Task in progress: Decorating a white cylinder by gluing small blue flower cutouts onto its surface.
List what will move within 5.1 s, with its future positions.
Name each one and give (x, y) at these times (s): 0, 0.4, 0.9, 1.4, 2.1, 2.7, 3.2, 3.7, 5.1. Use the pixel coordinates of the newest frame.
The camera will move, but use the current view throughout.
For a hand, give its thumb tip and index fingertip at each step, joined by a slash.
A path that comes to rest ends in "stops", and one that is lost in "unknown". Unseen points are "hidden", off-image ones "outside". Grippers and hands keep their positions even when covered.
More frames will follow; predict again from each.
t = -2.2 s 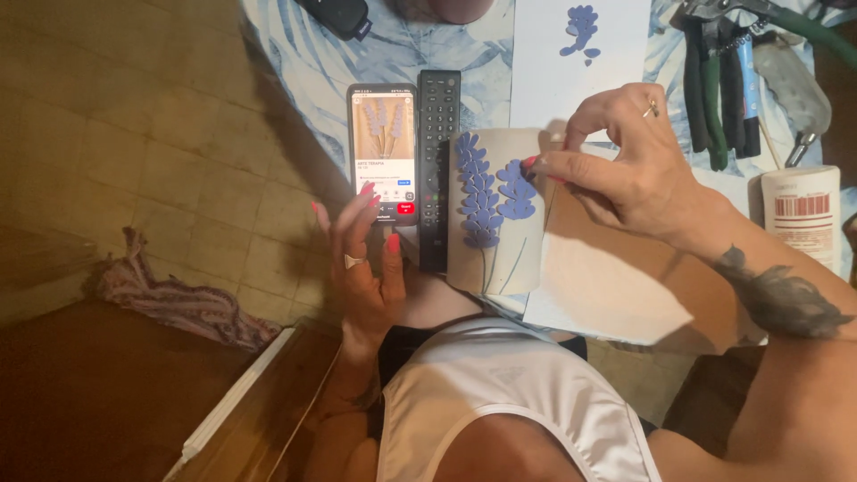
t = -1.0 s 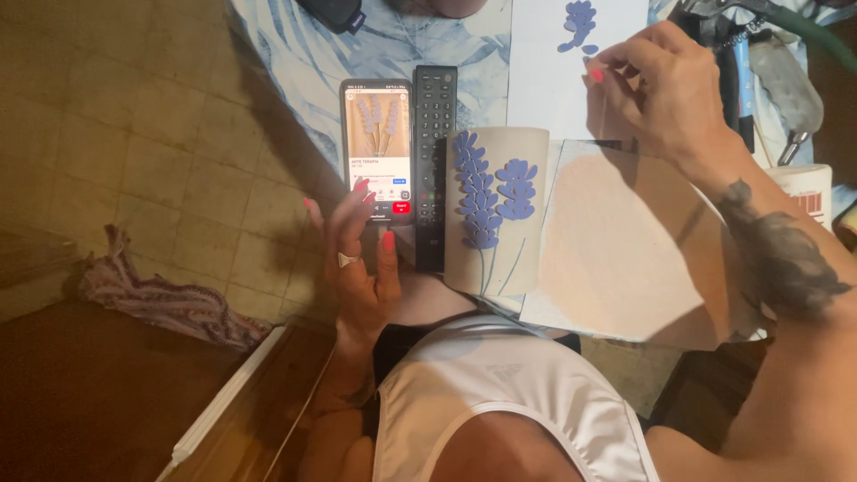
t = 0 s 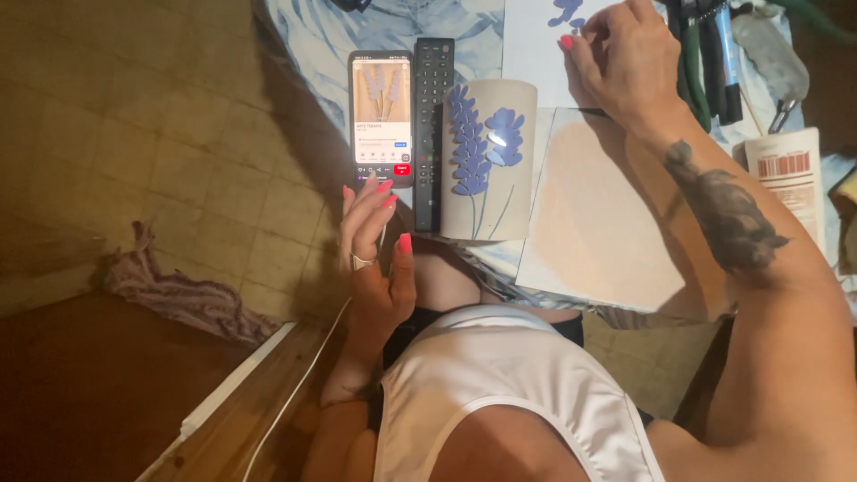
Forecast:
small blue petal cutout: (576, 32) (576, 132) (576, 253) (584, 254) (590, 250) (580, 261) (577, 264) (575, 265) hidden
left hand: (397, 239)/(394, 205) (405, 255)/(405, 219) (561, 344)/(575, 312) (601, 321)/(605, 298) (587, 287)/(601, 275) (592, 290)/(601, 280) (586, 290)/(599, 278) (584, 290)/(598, 275) (569, 330)/(580, 284)
right hand: (576, 38)/(595, 38) (593, 39)/(607, 53) (599, 258)/(600, 248) (603, 284)/(600, 276) (589, 267)/(614, 256) (597, 272)/(580, 279) (595, 274)/(572, 283) (587, 275)/(570, 281) (626, 280)/(628, 262)

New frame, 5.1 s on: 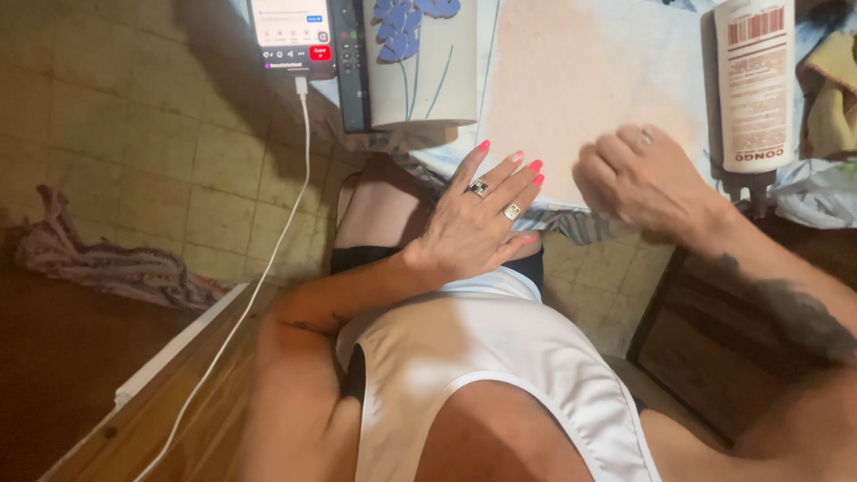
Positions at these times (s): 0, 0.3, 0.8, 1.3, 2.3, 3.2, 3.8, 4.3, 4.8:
left hand: (528, 239)/(538, 183) (527, 239)/(539, 183) (548, 223)/(546, 177) (552, 185)/(584, 168) (554, 186)/(568, 178) (540, 215)/(543, 174) (533, 220)/(540, 173) (526, 222)/(538, 174) (536, 221)/(541, 174)
right hand: (588, 179)/(589, 160) (528, 53)/(555, 63) (632, 179)/(639, 157) (579, 181)/(559, 191) (569, 178)/(554, 200) (596, 165)/(605, 164) (586, 156)/(597, 164) (553, 96)/(565, 100) (607, 160)/(607, 182)

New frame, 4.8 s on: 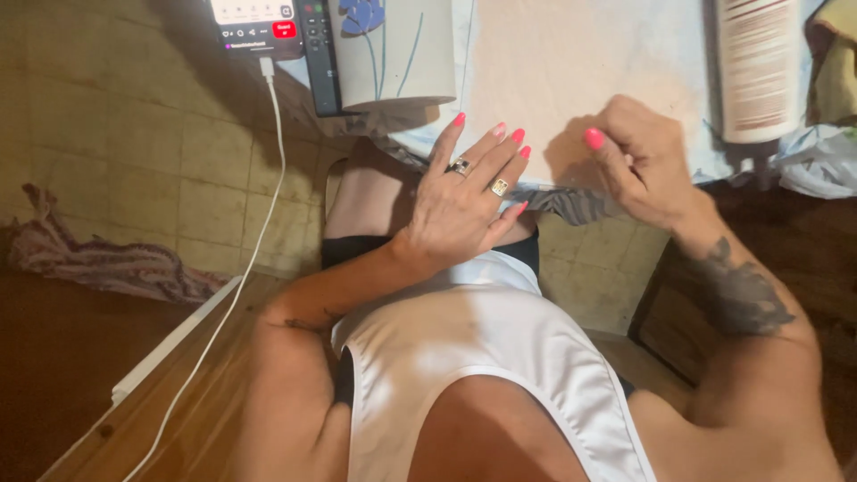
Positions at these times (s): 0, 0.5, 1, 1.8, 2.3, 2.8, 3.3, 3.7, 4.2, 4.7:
small blue petal cutout: hidden hidden hidden (578, 132) (572, 136) (571, 139) (570, 143) (568, 146) (560, 128) hidden
left hand: (524, 205)/(527, 155) (515, 204)/(528, 155) (513, 207)/(524, 157) (567, 144)/(586, 129) (565, 145)/(579, 134) (536, 161)/(543, 131) (540, 162)/(545, 127) (534, 163)/(542, 131) (544, 160)/(551, 128) (546, 151)/(559, 116)
right hand: (597, 136)/(599, 159) (566, 105)/(582, 119) (561, 135)/(577, 130) (591, 129)/(566, 153) (581, 133)/(561, 153) (554, 56)/(569, 73) (594, 132)/(598, 133) (569, 150)/(577, 143) (587, 127)/(590, 128) (557, 125)/(564, 124)

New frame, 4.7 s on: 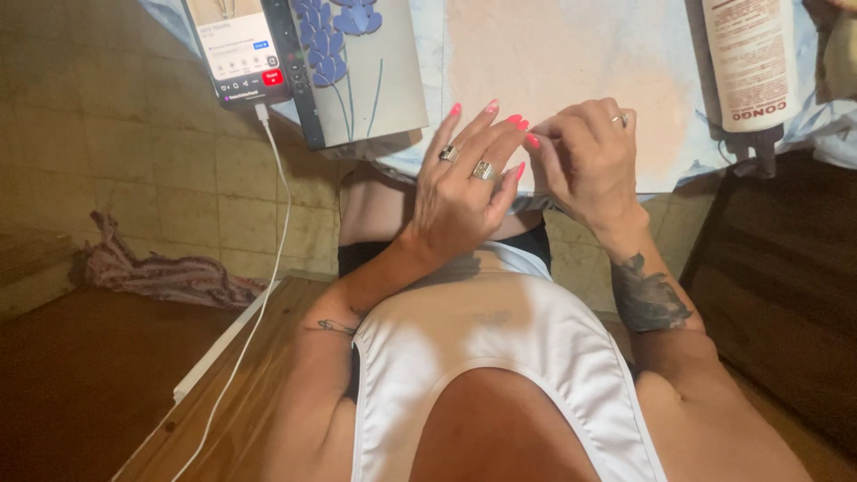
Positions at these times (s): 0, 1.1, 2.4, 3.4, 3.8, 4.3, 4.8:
small blue petal cutout: hidden (555, 147) (539, 146) (531, 150) (533, 152) (533, 154) (527, 156)
left hand: (520, 163)/(526, 131) (523, 161)/(536, 147) (529, 158)/(542, 147) (524, 162)/(532, 151) (524, 158)/(533, 146) (528, 167)/(531, 150) (520, 167)/(526, 150)
right hand: (535, 133)/(541, 131) (550, 150)/(594, 139) (540, 147)/(558, 126) (558, 152)/(572, 122) (541, 152)/(533, 177) (544, 153)/(535, 169) (539, 150)/(527, 175)

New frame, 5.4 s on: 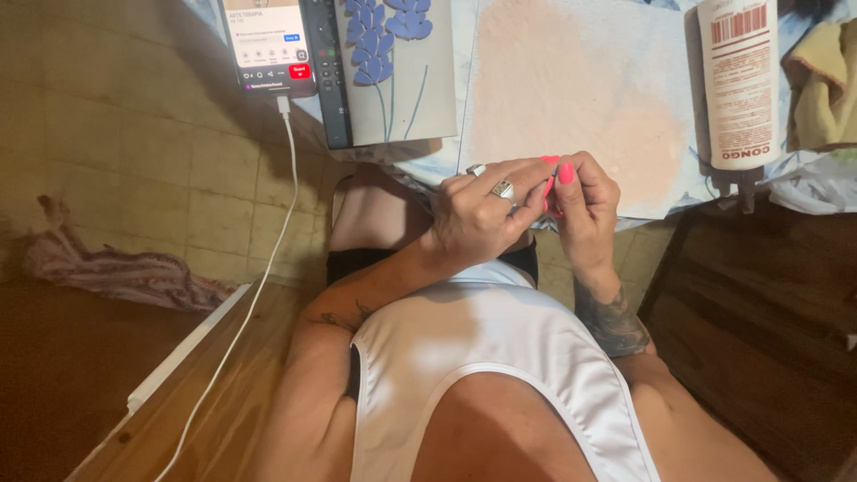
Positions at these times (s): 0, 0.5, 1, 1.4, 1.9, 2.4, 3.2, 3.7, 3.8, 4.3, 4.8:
small blue petal cutout: (556, 171) hidden hidden hidden hidden hidden (577, 152) (587, 128) (590, 126) (595, 132) (591, 133)
left hand: (544, 183)/(554, 168) (532, 190)/(537, 161) (540, 204)/(535, 159) (537, 204)/(535, 157) (537, 204)/(537, 160) (536, 203)/(538, 161) (566, 176)/(592, 137) (575, 144)/(599, 106) (578, 143)/(599, 103) (583, 152)/(606, 113) (580, 159)/(602, 120)
right hand: (565, 167)/(545, 190) (546, 94)/(559, 99) (546, 129)/(558, 129) (537, 94)/(549, 100) (512, 40)/(530, 50) (528, 67)/(535, 76) (581, 153)/(564, 173) (598, 123)/(562, 144) (603, 120)/(564, 142) (610, 125)/(570, 143) (601, 125)/(567, 145)

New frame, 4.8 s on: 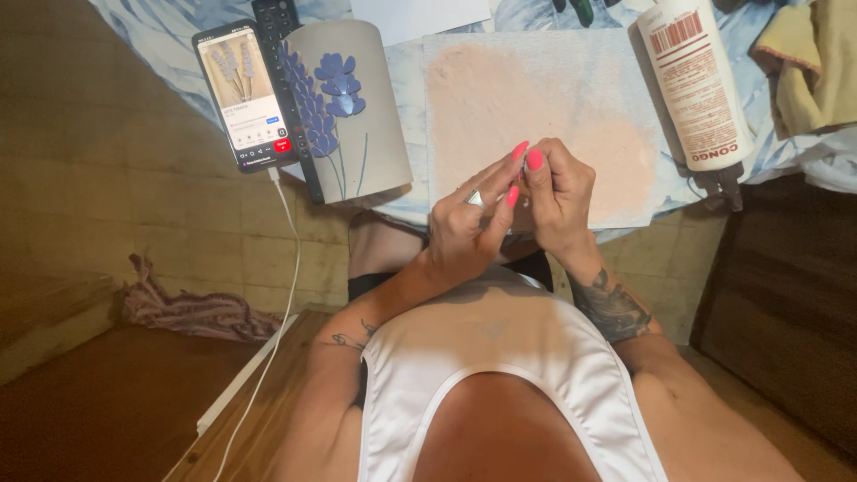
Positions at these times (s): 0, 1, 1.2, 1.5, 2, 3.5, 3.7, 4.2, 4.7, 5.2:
small blue petal cutout: (524, 166) (540, 176) (543, 178) (548, 181) (530, 186) (542, 201) (542, 198) (536, 200) (530, 217) (547, 220)
white glue bottle: (694, 86) (694, 86) (694, 86) (694, 86) (694, 86) (694, 86) (694, 86) (694, 86) (694, 71) (777, 133)
left hand: (512, 192)/(522, 157) (504, 215)/(499, 170) (507, 213)/(500, 169) (528, 221)/(528, 169) (525, 234)/(526, 181) (525, 219)/(530, 208) (529, 212)/(519, 199) (524, 203)/(532, 200) (525, 217)/(517, 216) (538, 221)/(526, 222)
right hand: (533, 157)/(514, 175) (472, 74)/(490, 84) (534, 152)/(544, 154) (559, 175)/(541, 186) (541, 182)/(522, 197) (555, 204)/(536, 192) (554, 195)/(537, 188) (539, 194)/(530, 211) (668, 134)/(745, 87) (797, 190)/(797, 91)

